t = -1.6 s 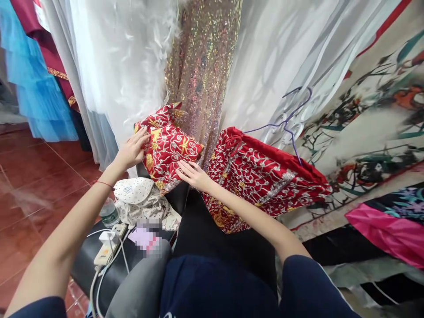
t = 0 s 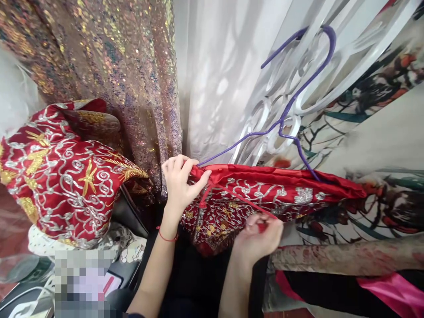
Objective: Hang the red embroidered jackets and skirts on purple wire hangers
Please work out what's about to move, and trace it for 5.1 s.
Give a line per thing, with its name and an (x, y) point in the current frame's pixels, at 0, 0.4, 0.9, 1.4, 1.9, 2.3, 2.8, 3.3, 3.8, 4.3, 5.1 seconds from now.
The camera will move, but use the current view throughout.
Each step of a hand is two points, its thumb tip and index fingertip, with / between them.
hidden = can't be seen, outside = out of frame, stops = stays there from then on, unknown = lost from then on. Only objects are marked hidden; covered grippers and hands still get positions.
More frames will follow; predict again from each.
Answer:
red embroidered skirt with ties: (242, 201) (246, 202) (248, 200) (250, 202) (246, 199) (249, 200) (251, 198) (250, 199) (253, 199) (252, 195) (249, 198)
left hand: (207, 169)/(200, 166) (202, 172)/(198, 165) (197, 177)/(199, 166) (201, 185)/(200, 169) (191, 181)/(197, 164) (205, 178)/(197, 167) (208, 174)/(197, 165) (208, 175)/(197, 166) (209, 167)/(197, 172) (211, 177)/(208, 160) (211, 162)/(198, 160)
right hand: (276, 219)/(266, 225) (282, 227)/(275, 224) (205, 195)/(201, 183) (216, 209)/(208, 208) (253, 216)/(239, 223) (208, 199)/(202, 195) (207, 205)/(205, 209) (193, 221)/(196, 229) (207, 186)/(207, 182) (195, 188)/(190, 198) (200, 175)/(198, 173)

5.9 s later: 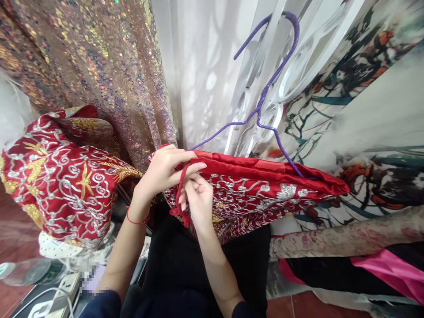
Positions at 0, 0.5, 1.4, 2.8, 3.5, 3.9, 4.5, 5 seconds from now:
red embroidered skirt with ties: (242, 190) (241, 190) (232, 186) (231, 189) (233, 195) (225, 196) (230, 202) (238, 245)
left hand: (206, 168)/(192, 170) (206, 166)/(197, 166) (207, 162)/(199, 158) (204, 162)/(195, 159) (175, 141)/(169, 134) (161, 139)/(160, 147) (170, 155)/(170, 152) (174, 211)/(181, 187)
right hand: (182, 173)/(179, 179) (184, 178)/(180, 186) (217, 197)/(215, 197) (190, 203)/(190, 207) (317, 204)/(319, 197) (319, 202)/(322, 199) (323, 205)/(323, 204) (339, 260)/(340, 258)

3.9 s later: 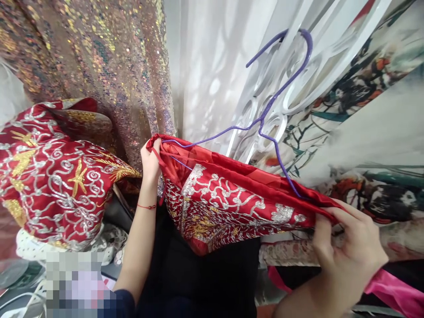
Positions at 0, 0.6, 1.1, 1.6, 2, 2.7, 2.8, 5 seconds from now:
red embroidered skirt with ties: (225, 201) (229, 208) (237, 253) (239, 293) (246, 303) (190, 304) (177, 291) (9, 221)
left hand: (162, 139)/(160, 147) (170, 156)/(170, 153) (173, 215)/(181, 190) (229, 299)/(226, 246) (215, 261)/(201, 259) (180, 217)/(185, 206) (176, 207)/(183, 195) unknown
right hand: (316, 213)/(319, 210) (320, 217)/(321, 216) (335, 273)/(336, 270) outside outside outside/(215, 306) outside/(215, 264) (47, 220)/(25, 192)

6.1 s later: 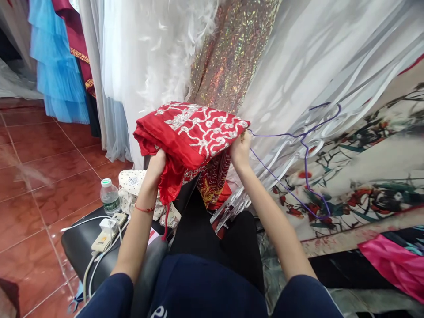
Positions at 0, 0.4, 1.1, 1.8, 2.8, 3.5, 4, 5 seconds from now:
red embroidered skirt with ties: (189, 141) (257, 141) (257, 188) (254, 205) (259, 204) (264, 204) (270, 204) (263, 205)
left hand: (165, 145)/(169, 146) (225, 121)/(228, 119) (234, 153)/(229, 154) (245, 165)/(240, 156) (261, 170)/(254, 170) (265, 176)/(257, 176) (240, 199)/(243, 191) (237, 168)/(232, 168)
right hand: (236, 125)/(224, 135) (290, 159)/(319, 135) (311, 206)/(297, 205) (291, 229)/(293, 234) (331, 214)/(327, 216) (332, 182)/(323, 185) (333, 183)/(323, 184) (326, 185)/(321, 188)

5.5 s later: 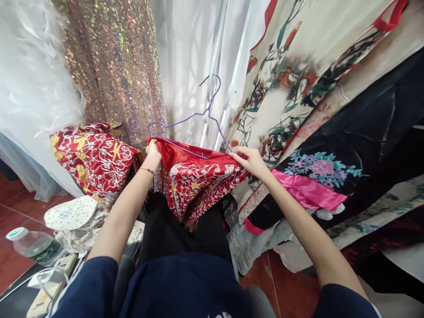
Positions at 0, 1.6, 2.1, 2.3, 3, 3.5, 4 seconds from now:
red embroidered skirt with ties: (197, 181) (195, 168) (199, 159) (198, 155) (192, 155) (191, 157) (188, 156)
right hand: (230, 154)/(234, 160) (214, 166)/(221, 160) (211, 148)/(210, 150) (210, 133)/(207, 137) (185, 129)/(189, 133) (188, 132)/(174, 132) (181, 105)/(182, 111)

